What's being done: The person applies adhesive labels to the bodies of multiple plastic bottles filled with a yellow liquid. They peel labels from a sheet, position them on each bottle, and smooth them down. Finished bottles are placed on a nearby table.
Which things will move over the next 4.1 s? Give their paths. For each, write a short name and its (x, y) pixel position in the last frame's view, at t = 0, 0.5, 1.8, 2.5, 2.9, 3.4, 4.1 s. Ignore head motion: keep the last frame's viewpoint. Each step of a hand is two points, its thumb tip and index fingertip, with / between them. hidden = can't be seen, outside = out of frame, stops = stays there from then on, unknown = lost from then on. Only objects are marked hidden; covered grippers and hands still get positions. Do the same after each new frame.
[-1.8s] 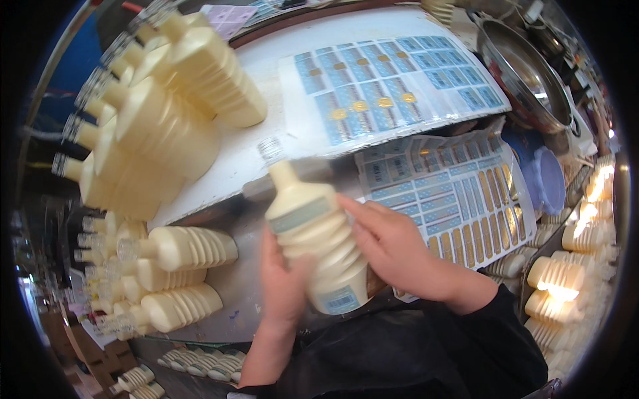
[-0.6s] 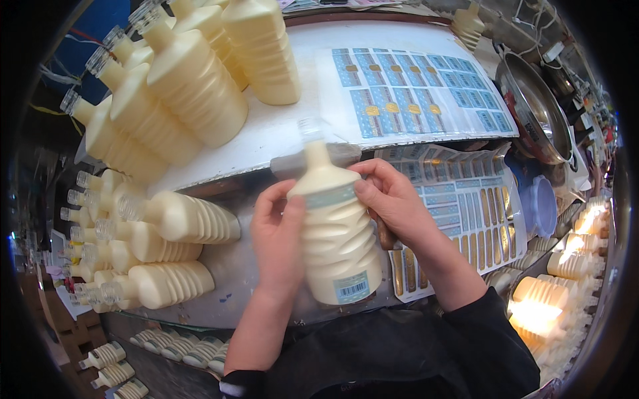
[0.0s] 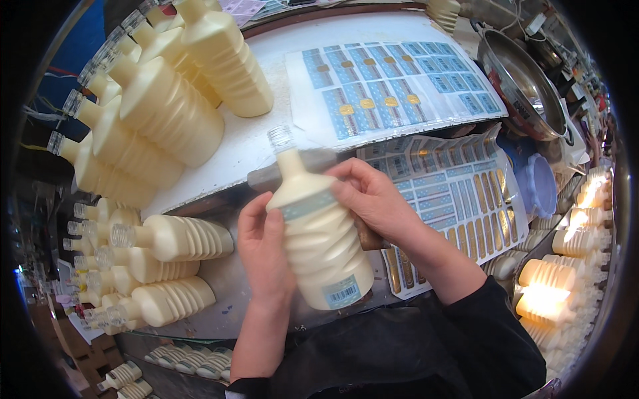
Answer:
cream ribbed bottle: (318, 237) (317, 237) (321, 239) (326, 247) (327, 246) (327, 235) (320, 235)
flat brown scraper: (369, 237) (369, 237) (316, 169) (264, 170) (270, 174) (327, 161) (336, 159)
left hand: (275, 210)/(269, 195) (273, 210)/(267, 195) (284, 217)/(268, 195) (340, 233)/(285, 198) (341, 231)/(286, 197) (286, 203)/(284, 193) (319, 257)/(286, 211)
right hand: (330, 183)/(326, 181) (329, 185)/(326, 182) (320, 155)/(312, 128) (285, 181)/(268, 158) (287, 173)/(272, 147) (335, 152)/(323, 135) (345, 147)/(336, 129)

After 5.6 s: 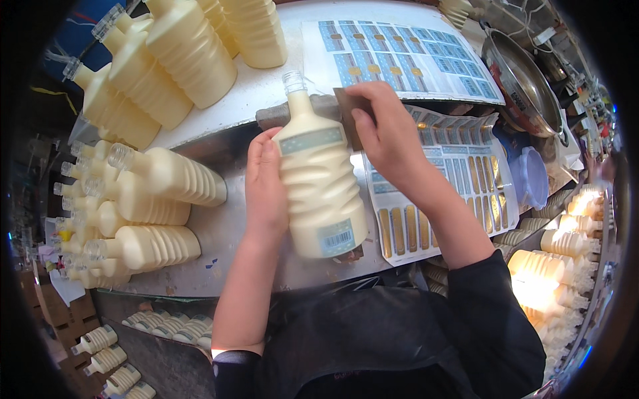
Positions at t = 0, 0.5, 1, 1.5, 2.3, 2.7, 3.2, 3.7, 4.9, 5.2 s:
cream ribbed bottle: (318, 183) (316, 169) (318, 179) (325, 188) (123, 373) (114, 357) (112, 351) stops
cream ribbed bottle: (178, 177) (178, 177) (178, 177) (178, 177) (178, 177) (178, 177) (178, 177) (186, 179) (310, 179) (312, 178)
flat brown scraper: (348, 115) (354, 240) (347, 151) (369, 147) (327, 83) (394, 107) (351, 139) (354, 249) (385, 237) hidden
left hand: (267, 142)/(282, 132) (315, 213)/(278, 185) (293, 104)/(282, 78) (298, 103)/(282, 92) (90, 382)/(97, 389) (89, 364)/(94, 369) (77, 339)/(69, 338) (167, 153)/(148, 156) (317, 204)/(275, 162) (309, 205)/(269, 169)
right hand: (360, 113)/(352, 95) (362, 234)/(356, 220) (355, 139)/(354, 122) (378, 132)/(375, 112) (341, 82)/(325, 65) (396, 102)/(382, 86) (356, 136)/(343, 116) (344, 229)/(326, 239) (365, 187)/(359, 167) (410, 250)/(407, 243)

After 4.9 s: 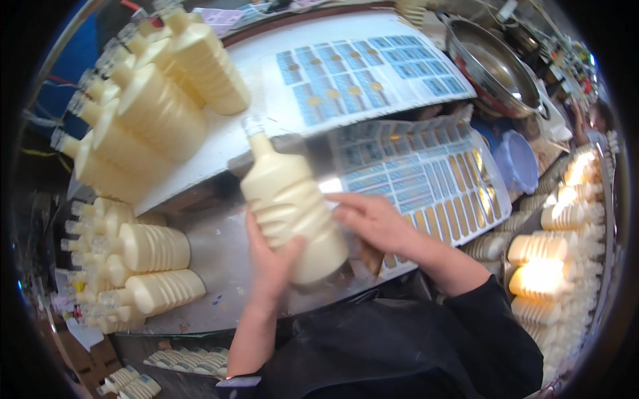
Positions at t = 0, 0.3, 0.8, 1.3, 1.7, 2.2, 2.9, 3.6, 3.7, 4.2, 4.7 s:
flat brown scraper: (369, 255) hidden hidden hidden (409, 249) (415, 234) (405, 250) (397, 230) (405, 232) (433, 256) (338, 225)
blue patterned strip label: hidden hidden hidden hidden (375, 204) (375, 204) (375, 204) (377, 209) (387, 209) (400, 220) (271, 180)
left hand: (299, 235)/(257, 201) (291, 238)/(252, 209) (295, 248)/(256, 219) (297, 251)/(259, 220) (295, 252)/(256, 221) (327, 277)/(321, 269) (373, 244)/(371, 235) (378, 235)/(373, 217) (380, 225)/(371, 211) (389, 234)/(388, 224) (257, 192)/(252, 185)
right hand: (341, 212)/(335, 193) (401, 262)/(396, 256) (381, 280)/(379, 261) (380, 280)/(381, 262) (393, 226)/(394, 211) (407, 205)/(403, 196) (397, 223)/(388, 204) (379, 200)/(377, 201) (385, 203)/(384, 201) (397, 227)/(391, 213) (301, 183)/(308, 183)

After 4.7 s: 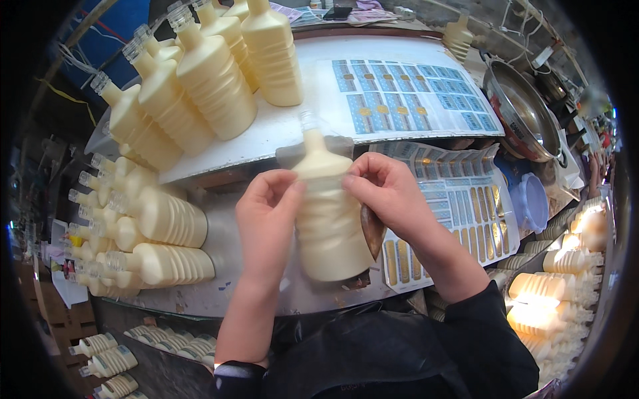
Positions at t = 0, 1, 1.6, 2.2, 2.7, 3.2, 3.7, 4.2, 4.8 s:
flat brown scraper: (372, 229) (374, 221) (378, 207) (367, 220) (378, 226) (369, 248) (377, 238) (378, 249) (374, 230)
left hand: (303, 184)/(298, 176) (302, 182)/(293, 172) (297, 182)/(292, 172) (297, 179)/(295, 170) (316, 211)/(280, 168) (324, 227)/(288, 181) (348, 224)/(291, 183) (331, 224)/(291, 183) (326, 225)/(282, 179)
right hand: (346, 183)/(351, 185) (353, 177)/(357, 178) (358, 165)/(358, 164) (342, 170)/(348, 166) (357, 171)/(350, 162) (364, 201)/(354, 178) (368, 198)/(356, 176) (370, 204)/(357, 175) (356, 178)/(349, 170)

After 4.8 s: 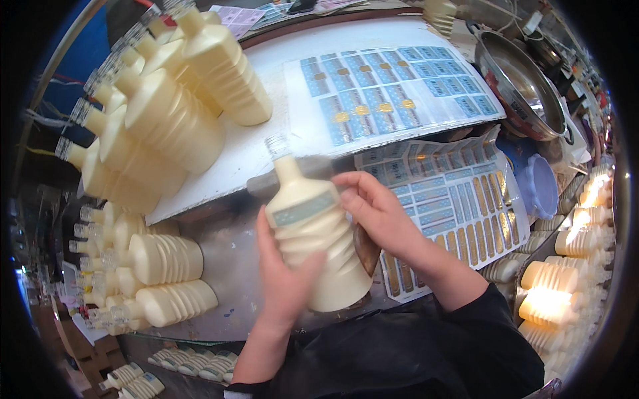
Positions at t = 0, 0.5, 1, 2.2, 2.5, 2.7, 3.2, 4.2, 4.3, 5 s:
cream ribbed bottle: (316, 239) (318, 241) (318, 240) (319, 240) (319, 240) (318, 240) (320, 243) (324, 256) (324, 256) (326, 245)
flat brown scraper: (366, 249) (364, 245) (361, 246) (362, 239) (360, 241) (363, 212) (294, 172) (264, 171) (263, 172) (300, 173)
left hand: (315, 251)/(263, 206) (269, 206)/(280, 198) (274, 207)/(278, 199) (270, 207)/(279, 197) (271, 207)/(278, 197) (251, 207)/(278, 194) (283, 210)/(278, 196) (332, 236)/(292, 198) (332, 235)/(292, 197) (308, 212)/(288, 194)
right hand: (340, 197)/(333, 185) (321, 199)/(324, 186) (321, 201)/(322, 188) (327, 188)/(316, 187) (327, 188)/(317, 189) (351, 164)/(335, 173) (302, 162)/(300, 135) (286, 181)/(274, 155) (281, 182)/(269, 158) (318, 173)/(300, 143)

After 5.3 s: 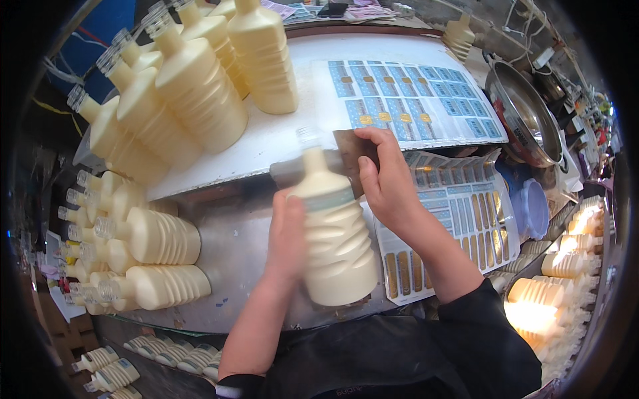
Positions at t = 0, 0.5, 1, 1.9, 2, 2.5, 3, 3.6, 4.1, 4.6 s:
flat brown scraper: (352, 160) (341, 164) (339, 167) (344, 158) (353, 159) (456, 215) (444, 255) (411, 201) (414, 186) (418, 180)
blue patterned strip label: (327, 200) (321, 201) (316, 202) (324, 197) (327, 196) (312, 195) (309, 191) (309, 195) (316, 193) (320, 186)
left hand: (294, 198)/(307, 193) (335, 248)/(295, 198) (340, 250)/(283, 202) (340, 248)/(294, 196) (342, 247)/(289, 196) (331, 275)/(281, 228) (333, 284)/(282, 240) (343, 290)/(281, 247) (339, 290)/(289, 247) (343, 286)/(294, 246)
right hand: (366, 159)/(361, 130) (356, 167)/(353, 137) (351, 167)/(345, 136) (358, 163)/(356, 135) (362, 162)/(360, 132) (452, 189)/(438, 193) (445, 223)/(442, 212) (408, 172)/(414, 165) (417, 162)/(418, 162) (422, 156)/(421, 155)

